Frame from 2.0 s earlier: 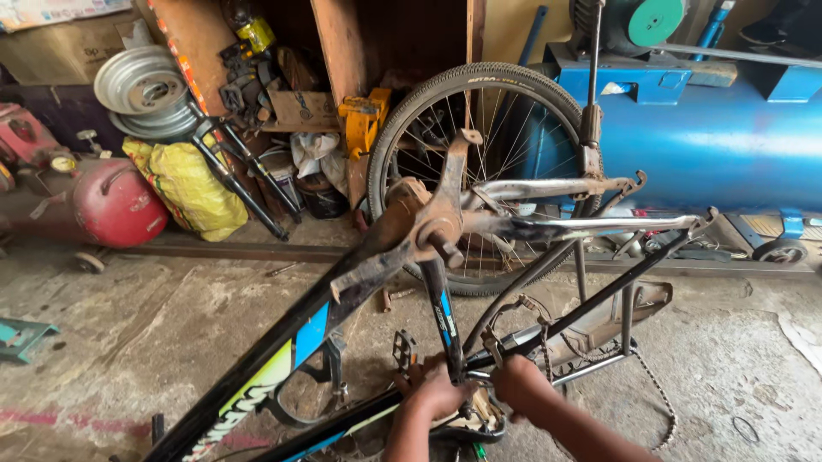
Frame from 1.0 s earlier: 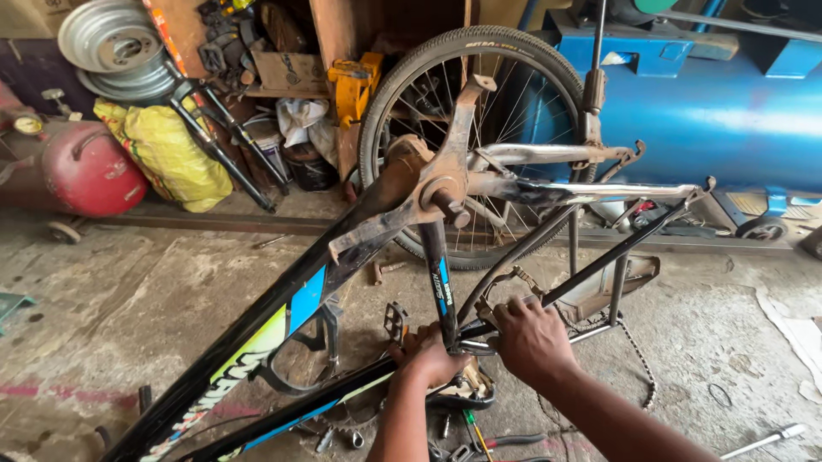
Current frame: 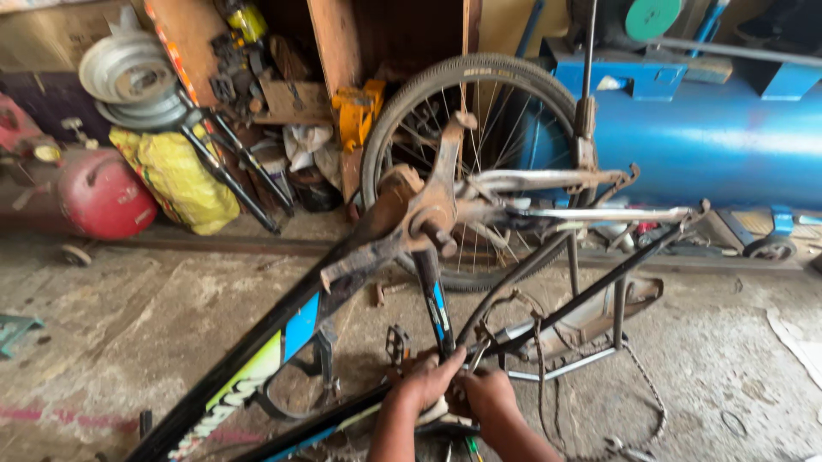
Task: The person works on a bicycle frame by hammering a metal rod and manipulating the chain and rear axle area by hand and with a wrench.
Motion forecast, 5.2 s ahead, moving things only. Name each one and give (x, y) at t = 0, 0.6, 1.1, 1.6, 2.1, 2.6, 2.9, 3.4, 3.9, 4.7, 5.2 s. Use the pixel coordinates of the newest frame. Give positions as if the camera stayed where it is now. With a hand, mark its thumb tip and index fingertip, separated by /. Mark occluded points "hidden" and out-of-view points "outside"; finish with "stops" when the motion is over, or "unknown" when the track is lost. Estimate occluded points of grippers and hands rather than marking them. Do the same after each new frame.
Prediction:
silver open-ended wrench: (477, 358) (470, 354) (487, 341) (519, 294) (550, 295) (465, 346) (461, 351) (461, 351) (457, 352) (475, 342) (481, 318)
left hand: (462, 352)/(433, 356) (457, 351)/(428, 360) (470, 367)/(432, 361) (484, 278)/(483, 272) (476, 292)/(484, 299) (454, 359)/(455, 355) (452, 359)/(451, 349) (451, 357)/(456, 362) (448, 350)/(452, 365) (482, 349)/(496, 362) (487, 336)/(477, 334)
right hand: (460, 373)/(457, 378) (458, 371)/(453, 385) (507, 352)/(514, 370) (533, 323)/(532, 324) (544, 324)/(530, 329) (554, 305)/(557, 288) (549, 315)/(557, 286) (546, 315)/(547, 289) (539, 317)/(539, 293) (525, 313)/(525, 296) (540, 296)/(530, 308)

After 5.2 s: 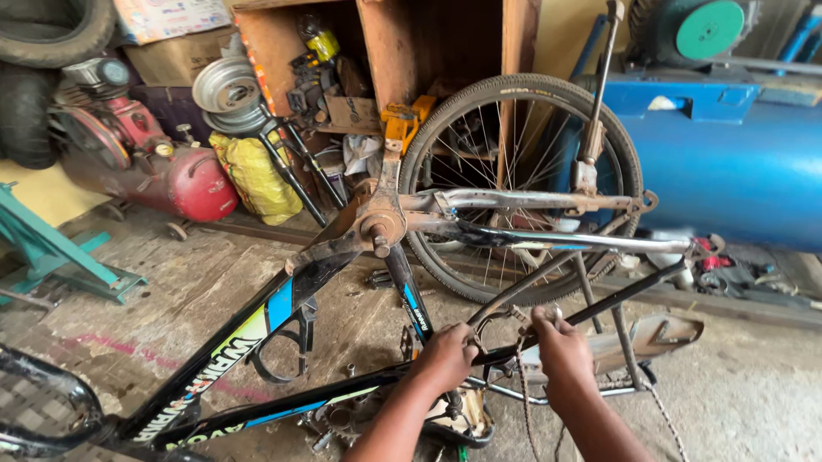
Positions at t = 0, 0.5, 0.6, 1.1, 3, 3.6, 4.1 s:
left hand: (478, 352)/(471, 349) (463, 345)/(465, 347) (462, 346)/(465, 347) (491, 350)/(478, 339) unknown
right hand: (537, 319)/(529, 331) (552, 363)/(538, 363) (548, 363)/(535, 364) (540, 384)/(539, 392) unknown

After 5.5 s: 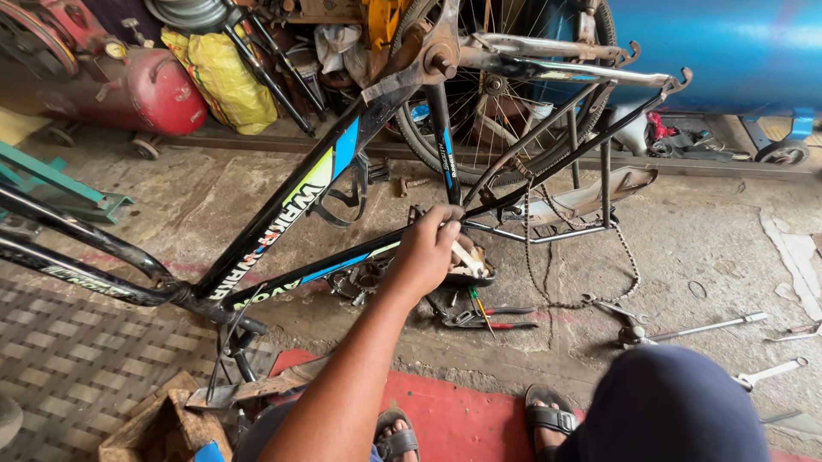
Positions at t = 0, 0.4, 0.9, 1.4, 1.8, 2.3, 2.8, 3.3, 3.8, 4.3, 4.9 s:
silver open-ended wrench: (465, 255) (494, 209) (491, 210) (495, 205) (499, 201) (508, 181) (521, 195) (519, 195) (512, 187) (530, 205) (521, 197)
left hand: (457, 224)/(464, 215) (481, 178)/(484, 179) (490, 198)/(485, 193) (478, 204)/(485, 200) (483, 202)/(485, 199) (459, 212)/(460, 208) (465, 217)/(467, 195) (476, 222)/(475, 203) (500, 188)/(494, 200) (470, 188)/(470, 194) (471, 193)/(471, 196)
right hand: (580, 166)/(579, 137) (533, 199)/(533, 175) (487, 221)/(489, 238) (475, 224)/(470, 235) (500, 203)/(505, 223) (509, 190)/(517, 195) (520, 198)/(529, 203) (520, 200)/(528, 202) (505, 191)/(499, 201) (526, 207)/(520, 214) (515, 200)/(512, 203)

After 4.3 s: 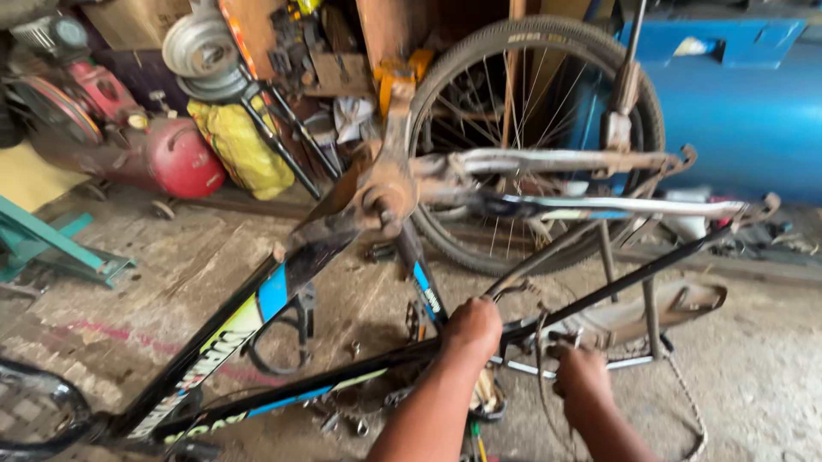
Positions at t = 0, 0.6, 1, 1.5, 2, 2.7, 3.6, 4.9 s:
silver open-ended wrench: (565, 339) (553, 331) (561, 328) (563, 330) (558, 334) (560, 332) (563, 330) (520, 346)
left hand: (486, 312)/(486, 315) (487, 317)/(487, 318) (487, 329)/(481, 308) (491, 324)/(487, 315) (492, 320)/(491, 311) (489, 321)/(490, 312) (482, 327)/(479, 328) (499, 363)/(508, 379)
right hand: (560, 342)/(551, 347) (545, 334)/(541, 337) (556, 328)/(551, 336) (563, 327)/(556, 334) (550, 344)/(544, 345) (552, 342)/(545, 346) (554, 330)/(551, 339) (540, 362)/(549, 377)

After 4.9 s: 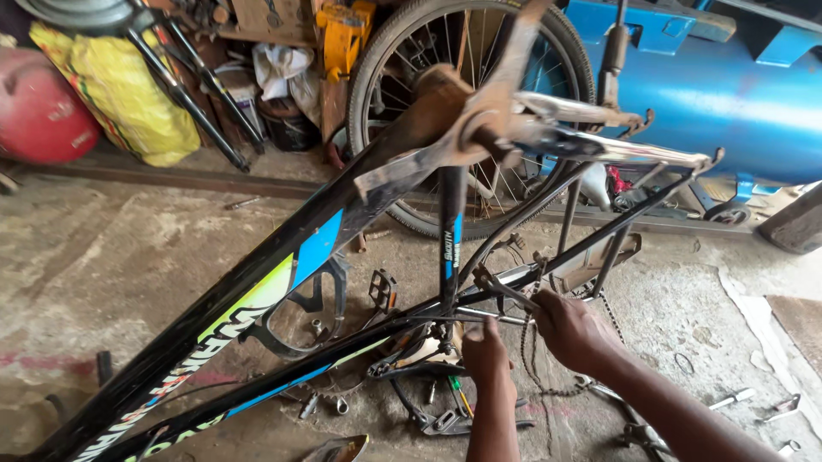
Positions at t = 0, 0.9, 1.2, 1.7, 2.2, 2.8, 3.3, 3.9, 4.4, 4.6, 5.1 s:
silver open-ended wrench: (514, 295) (510, 274) (522, 272) (541, 271) (560, 269) (480, 422) stops
metal caliper brake: (506, 263) (506, 263) (506, 263) (506, 263) (506, 263) (506, 263) (506, 263) (519, 296) (537, 300) (544, 296) (534, 296)
left hand: (483, 316)/(490, 331) (497, 316)/(504, 335) (501, 320)/(503, 335) (472, 328)/(467, 333) (573, 281)/(554, 267) (467, 284)/(466, 275) (475, 273)/(475, 274) (483, 282)/(476, 282) (522, 310)/(519, 310) (539, 315)/(521, 306) (544, 337)/(515, 322)
right hand: (534, 307)/(538, 321) (522, 306)/(519, 298) (512, 361)/(517, 360) (549, 291)/(542, 291) (581, 263)/(582, 244) (501, 322)/(502, 323) (499, 300)/(493, 304) (502, 304)/(494, 312) (543, 291)/(525, 313) (534, 300)/(512, 322) (539, 301)/(544, 302)

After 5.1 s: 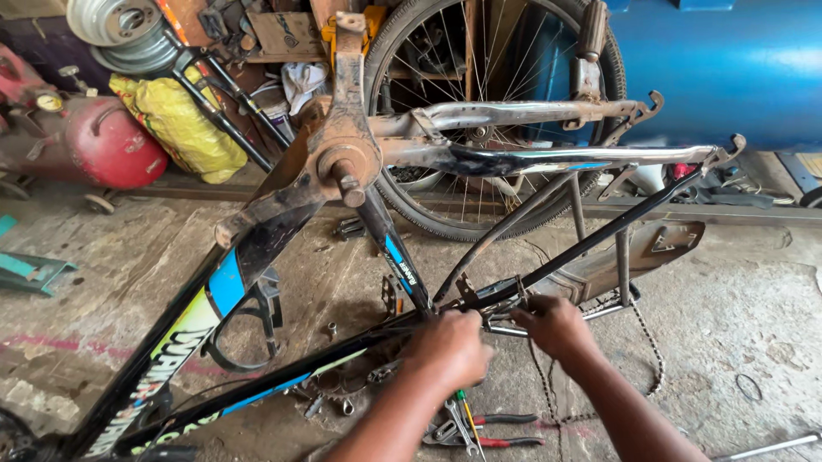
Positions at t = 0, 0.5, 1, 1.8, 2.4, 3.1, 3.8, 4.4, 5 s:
metal caliper brake: (503, 308) (517, 312) (497, 330) (438, 376) (458, 400) (453, 449) (384, 458) (397, 449) (472, 442)
bicycle chain: (546, 372) (588, 324) (532, 354) (523, 326) (571, 426) (531, 410) (484, 347) stops
left hand: (492, 353)/(470, 337) (489, 313)/(506, 354) (487, 345)/(496, 341) (438, 388)/(435, 370) (434, 381)/(451, 378) (430, 402)/(446, 411) (360, 415)/(389, 425) (373, 420)/(403, 434) (431, 372)/(446, 396)
right hand: (514, 313)/(526, 313) (586, 257)/(612, 254) (565, 265)/(580, 259) (589, 378)/(561, 362) (485, 367)/(477, 345) (467, 355)/(465, 352) (468, 419)/(472, 403) (469, 391)/(473, 391) (480, 360)/(477, 341)

